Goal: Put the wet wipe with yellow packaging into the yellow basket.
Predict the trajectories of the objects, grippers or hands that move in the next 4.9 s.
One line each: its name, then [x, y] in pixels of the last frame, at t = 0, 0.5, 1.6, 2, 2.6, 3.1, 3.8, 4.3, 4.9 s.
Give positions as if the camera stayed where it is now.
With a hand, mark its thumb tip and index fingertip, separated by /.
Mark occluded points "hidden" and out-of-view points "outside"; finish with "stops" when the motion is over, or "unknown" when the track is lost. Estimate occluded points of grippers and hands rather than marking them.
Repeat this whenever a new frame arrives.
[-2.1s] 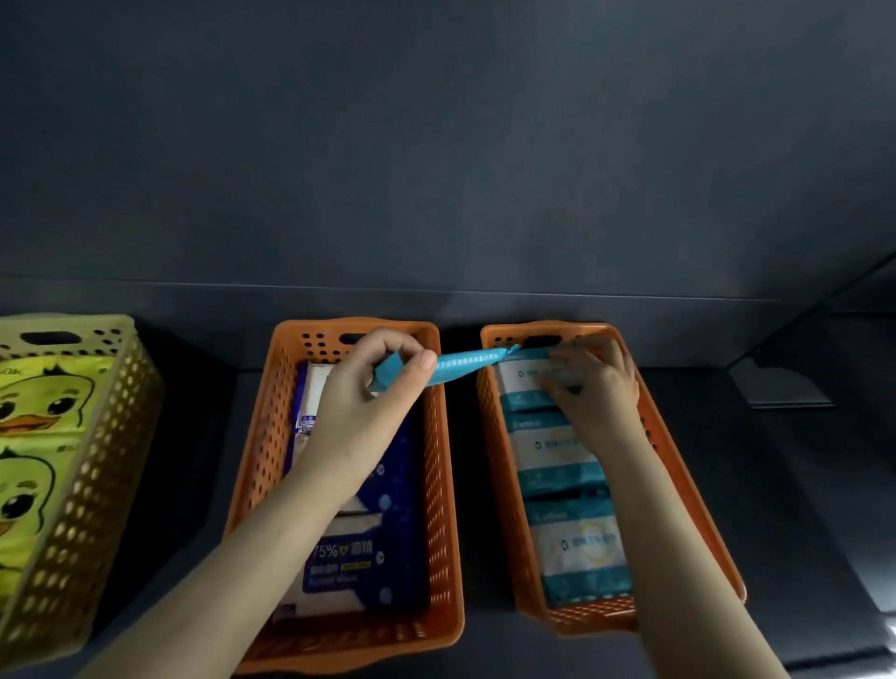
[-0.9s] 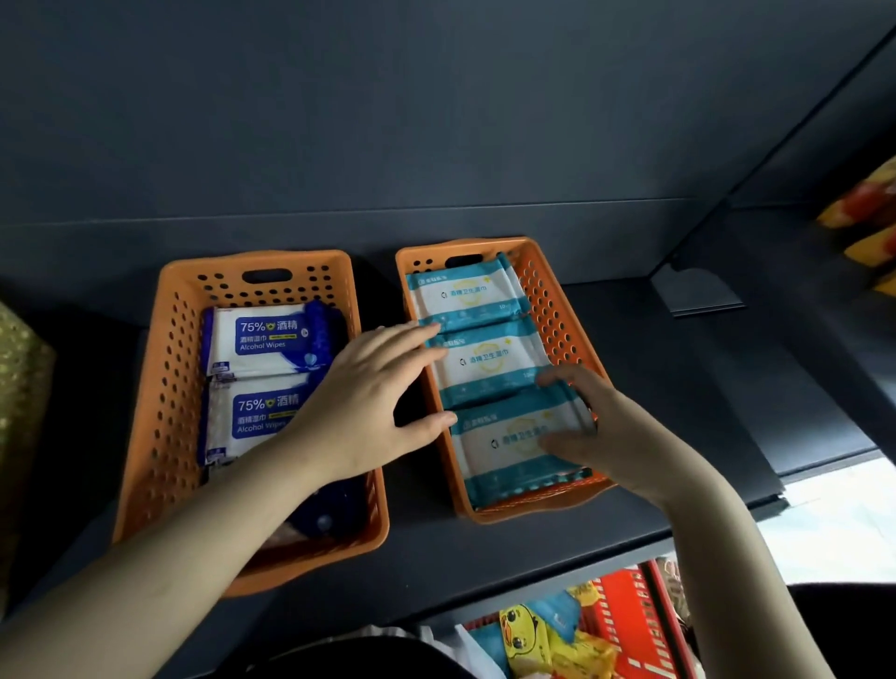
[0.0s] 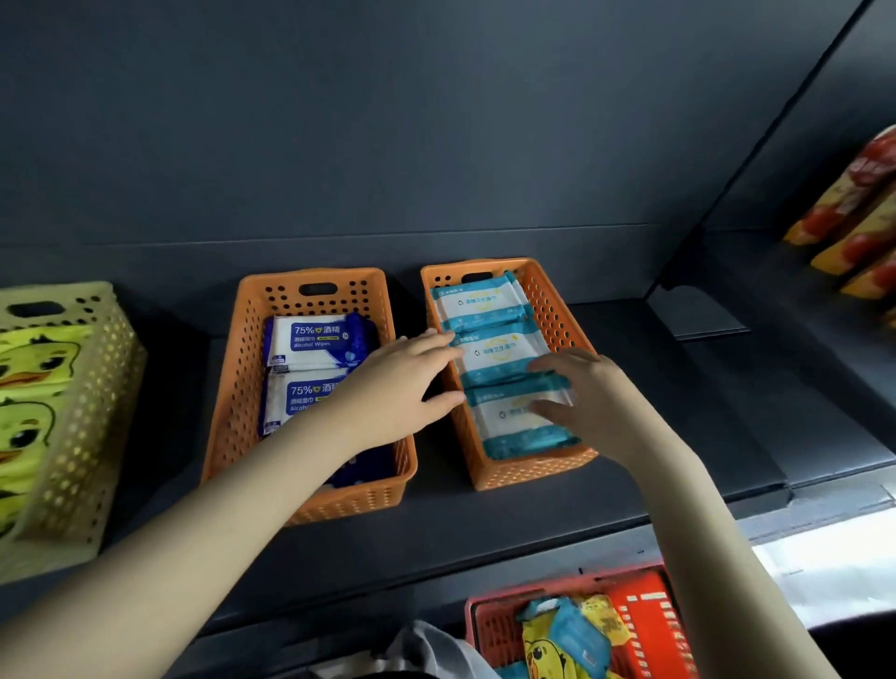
teal wet wipe pack: [580, 637] [580, 637] [580, 637] [578, 635] [615, 649] outside outside [488, 495] [510, 290]
blue and white alcohol wipe pack: hidden outside outside outside outside outside outside [289, 558] [379, 291]
left hand: [465, 388]/[465, 336] outside/[389, 616] outside outside outside outside outside [265, 544]/[292, 518] [362, 287]/[374, 278]
right hand: [529, 408]/[525, 366] [546, 650]/[549, 583] outside [597, 652]/[605, 653] [634, 663]/[642, 653] outside outside [484, 505]/[468, 473] [531, 283]/[536, 283]

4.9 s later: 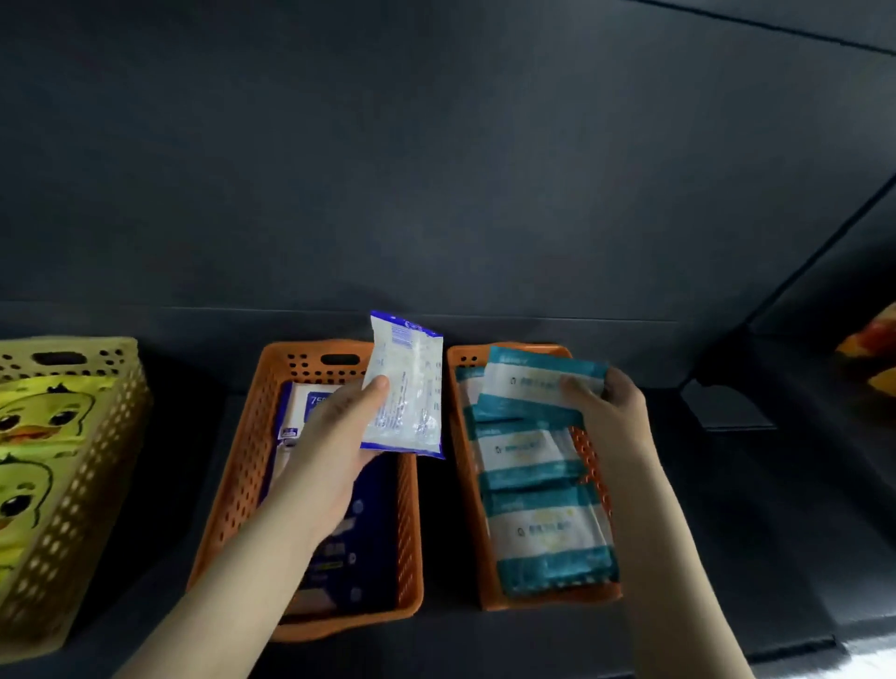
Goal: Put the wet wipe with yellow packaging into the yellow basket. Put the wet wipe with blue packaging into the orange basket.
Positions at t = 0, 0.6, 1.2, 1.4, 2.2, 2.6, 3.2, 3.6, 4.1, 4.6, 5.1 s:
teal wet wipe pack: [540, 386] [503, 387] stops
blue and white alcohol wipe pack: [405, 385] [388, 382] [354, 387] [349, 383] [332, 450] [324, 470] [299, 478] [315, 474] stops
left hand: [387, 380]/[400, 368] [369, 374]/[379, 368] [310, 362]/[354, 374] [285, 353]/[354, 379] [275, 398]/[265, 352] [264, 391]/[254, 360] [264, 397]/[255, 362] [263, 396]/[254, 362] [322, 503]/[322, 450] outside outside
right hand: [563, 382]/[568, 381] [505, 378]/[536, 345] [380, 398]/[364, 373] [335, 423]/[338, 371] [342, 434]/[349, 434] [335, 452]/[362, 418] [291, 481]/[305, 434] [293, 477]/[321, 429] [512, 618]/[539, 553] outside outside

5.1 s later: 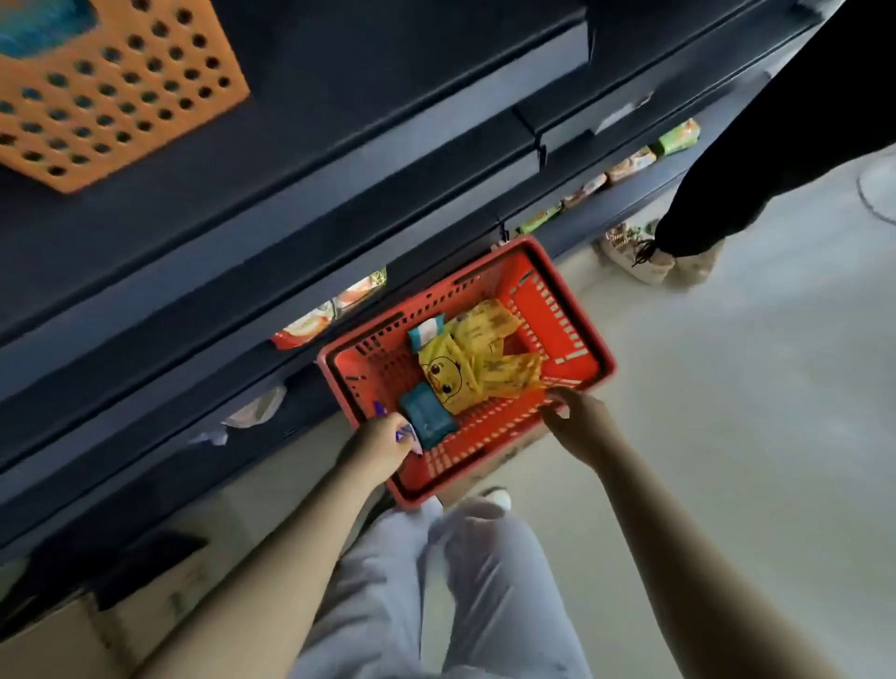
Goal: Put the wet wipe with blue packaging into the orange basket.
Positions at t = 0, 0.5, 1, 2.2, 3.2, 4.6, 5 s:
blue and white alcohol wipe pack: [400, 430] [399, 440] [404, 450] [476, 386] hidden hidden hidden
yellow duck wet wipe pack: [511, 374] [504, 376] [501, 377] [502, 324] hidden hidden outside
left hand: [404, 437]/[404, 431] [417, 420]/[402, 410] [408, 434]/[408, 417] [451, 376]/[465, 327] unknown
right hand: [543, 413]/[542, 397] [516, 368]/[515, 353] [506, 374]/[506, 356] [529, 295]/[493, 245] unknown

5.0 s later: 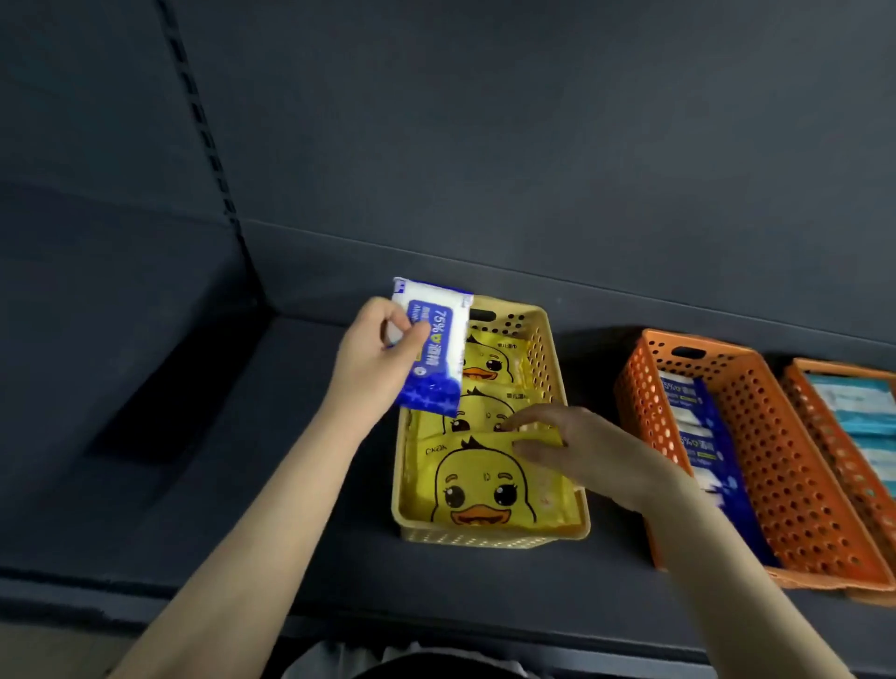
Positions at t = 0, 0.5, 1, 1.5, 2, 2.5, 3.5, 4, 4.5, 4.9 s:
blue and white alcohol wipe pack: [431, 346] [460, 331] [460, 338] [460, 340] [456, 336] [486, 343] [762, 505] [725, 523] stops
yellow duck wet wipe pack: [486, 482] [481, 494] [479, 490] [470, 491] [479, 491] stops
left hand: [424, 322]/[404, 334] [459, 320]/[440, 327] [457, 326]/[439, 330] [461, 328]/[439, 333] [456, 322]/[439, 325] [482, 319]/[453, 283] [695, 418]/[671, 389] [688, 422]/[669, 392] [686, 425]/[660, 397] [690, 422]/[660, 395]
right hand: [512, 443]/[500, 426] [478, 445]/[462, 442] [476, 453]/[472, 425] [459, 497]/[447, 439] [436, 479]/[435, 450] [550, 400]/[541, 373] [761, 473]/[741, 451] [728, 493]/[709, 473] [716, 511]/[708, 478] [710, 505]/[705, 477]

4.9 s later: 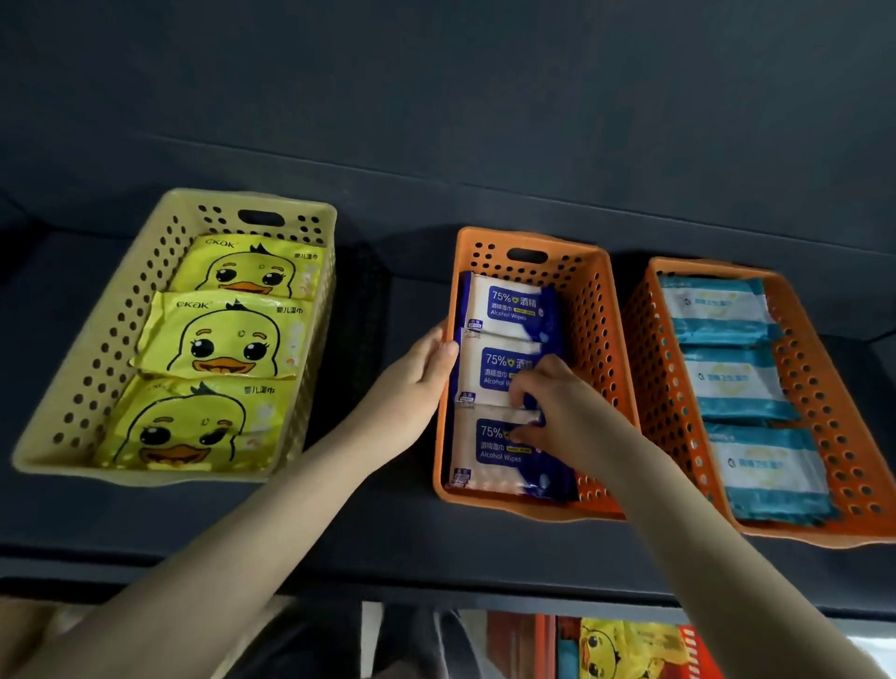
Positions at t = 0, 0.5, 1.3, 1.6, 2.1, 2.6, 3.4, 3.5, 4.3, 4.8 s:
yellow duck wet wipe pack: [603, 651] [603, 651] [603, 651] [603, 651] [603, 651] [606, 652] [606, 659] [611, 658] outside outside
teal wet wipe pack: [567, 658] [567, 658] [567, 658] [567, 658] [567, 658] [568, 675] [572, 667] [576, 668] outside outside
left hand: [459, 338]/[453, 308] [406, 467]/[419, 407] outside outside [571, 673]/[549, 656] [565, 678]/[550, 654] [574, 661]/[566, 662] [579, 656]/[567, 652] outside outside
right hand: [511, 430]/[512, 400] [606, 537]/[621, 480] outside outside [625, 671]/[625, 663] [624, 674]/[625, 671] outside/[620, 674] [626, 678]/[626, 674] outside outside

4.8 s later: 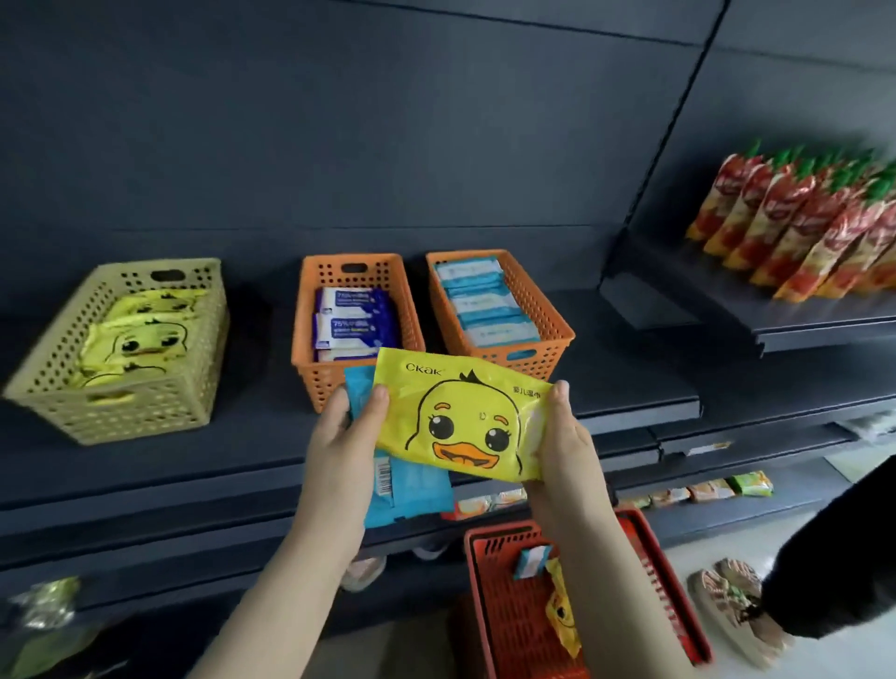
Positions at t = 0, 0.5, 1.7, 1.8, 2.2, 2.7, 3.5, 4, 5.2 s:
yellow duck wet wipe pack: [463, 416] [256, 369] [163, 261] [162, 255] [165, 290] [164, 302] [171, 299] stops
teal wet wipe pack: [399, 462] [176, 423] [109, 289] [62, 272] [16, 275] [46, 285] [31, 273] [121, 242] [495, 292]
left hand: [385, 385]/[398, 384] [146, 322]/[175, 331] [38, 213]/[84, 247] [4, 210]/[48, 248] outside/[1, 250] [14, 247]/[38, 268] outside/[9, 247] [96, 223]/[124, 230] [468, 286]/[448, 264]
right hand: [550, 382]/[502, 394] [340, 309]/[330, 373] [177, 232]/[174, 239] [177, 225]/[176, 232] [160, 259]/[181, 272] [134, 291]/[166, 278] [120, 298]/[136, 280] [115, 262]/[126, 235] [527, 267]/[528, 283]

